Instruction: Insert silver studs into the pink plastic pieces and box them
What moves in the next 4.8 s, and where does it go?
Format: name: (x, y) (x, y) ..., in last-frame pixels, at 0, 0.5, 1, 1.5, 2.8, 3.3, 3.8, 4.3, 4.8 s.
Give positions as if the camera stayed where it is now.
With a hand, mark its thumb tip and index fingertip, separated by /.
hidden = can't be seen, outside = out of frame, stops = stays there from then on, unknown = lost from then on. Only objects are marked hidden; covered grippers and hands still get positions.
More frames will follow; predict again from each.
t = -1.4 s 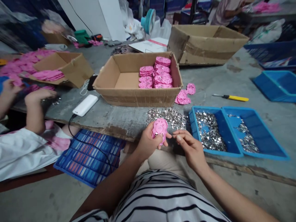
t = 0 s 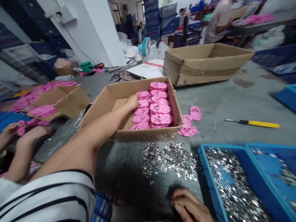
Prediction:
pink plastic piece: (196, 113) (196, 113) (204, 105) (175, 219) (168, 220) outside (159, 189) stops
left hand: (138, 104)/(138, 99) (137, 97)/(137, 94) (141, 171)/(148, 162) outside/(183, 178) outside/(175, 206) outside/(177, 206) (169, 199)/(162, 183) stops
right hand: (175, 203)/(171, 207) (206, 119)/(203, 112) (202, 108)/(202, 108) outside (229, 214)/(227, 210) outside/(223, 212) (228, 133)/(223, 130) (219, 182)/(215, 177) (224, 181)/(222, 182)

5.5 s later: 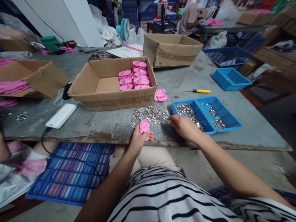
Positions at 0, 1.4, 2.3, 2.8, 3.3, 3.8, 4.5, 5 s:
pink plastic piece: (145, 128) (149, 130) (151, 133) (152, 134) (152, 135) (151, 134) (150, 127) (148, 129)
left hand: (151, 132)/(146, 127) (158, 136)/(152, 130) (148, 129)/(150, 128) (149, 128)/(155, 129) (149, 128)/(154, 131) (151, 130)/(152, 130) (163, 130)/(154, 126) (162, 132)/(153, 128)
right hand: (173, 122)/(168, 122) (155, 134)/(159, 136) (151, 135)/(156, 139) (163, 126)/(165, 125) (189, 120)/(189, 121) unknown

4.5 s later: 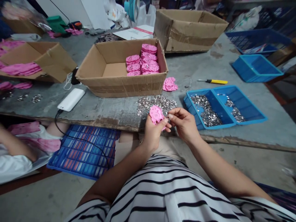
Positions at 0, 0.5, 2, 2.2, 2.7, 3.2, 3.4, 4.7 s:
left hand: (171, 119)/(161, 115) (169, 121)/(160, 117) (151, 111)/(158, 110) (158, 115)/(156, 105) (159, 116)/(156, 104) (160, 116)/(157, 104) (160, 116)/(157, 104) (165, 125)/(160, 115)
right hand: (168, 115)/(170, 114) (164, 120)/(164, 122) (162, 121)/(164, 124) (162, 119)/(165, 124) (162, 119)/(165, 124) (162, 119)/(165, 123) (163, 119)/(165, 123) (235, 109)/(235, 108)

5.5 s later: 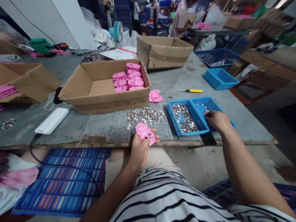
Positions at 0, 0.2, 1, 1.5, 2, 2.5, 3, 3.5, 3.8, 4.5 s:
left hand: (153, 137)/(149, 128) (153, 137)/(149, 127) (153, 137)/(148, 128) (158, 134)/(149, 129) (154, 135)/(147, 131) (148, 133)/(141, 129) (146, 131)/(147, 125) (149, 134)/(151, 127) (150, 134)/(153, 128) (153, 137)/(154, 126)

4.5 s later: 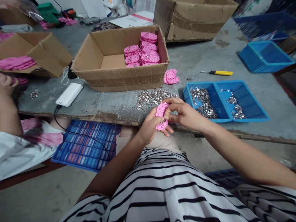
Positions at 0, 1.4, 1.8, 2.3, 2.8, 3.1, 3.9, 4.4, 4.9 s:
pink plastic piece: (162, 116) (156, 113) (156, 112) (145, 113) (147, 114) (149, 112) (149, 109) (150, 113) (149, 110)
left hand: (167, 119)/(167, 109) (159, 117)/(160, 109) (160, 115)/(159, 107) (150, 116)/(147, 109) (149, 110)/(149, 109) (156, 113)/(152, 109) (159, 115)/(152, 110) (161, 116)/(155, 112) (158, 116)/(152, 111)
right hand: (163, 117)/(167, 120) (202, 107)/(202, 109) (186, 110)/(185, 112) (180, 108)/(179, 108) (174, 104)/(172, 106) (169, 100)/(174, 105) (162, 113)/(158, 111) (161, 118)/(154, 116) (159, 113)/(162, 116)

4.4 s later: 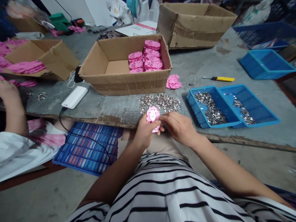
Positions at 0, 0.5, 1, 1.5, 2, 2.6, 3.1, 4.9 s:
pink plastic piece: (153, 117) (152, 114) (154, 115) (155, 117) (156, 117) (156, 116) (148, 112) (157, 44)
left hand: (164, 120)/(157, 116) (161, 120)/(154, 115) (160, 119)/(156, 106) (164, 126)/(154, 109) (165, 126)/(156, 108) (164, 123)/(156, 107) (154, 115)/(146, 103) (153, 45)/(154, 46)
right hand: (164, 122)/(157, 120) (161, 118)/(165, 120) (163, 116)/(165, 120) (162, 116)/(165, 122) (162, 117)/(165, 122) (161, 118)/(166, 119) (165, 117)/(167, 121) (168, 123)/(169, 124)

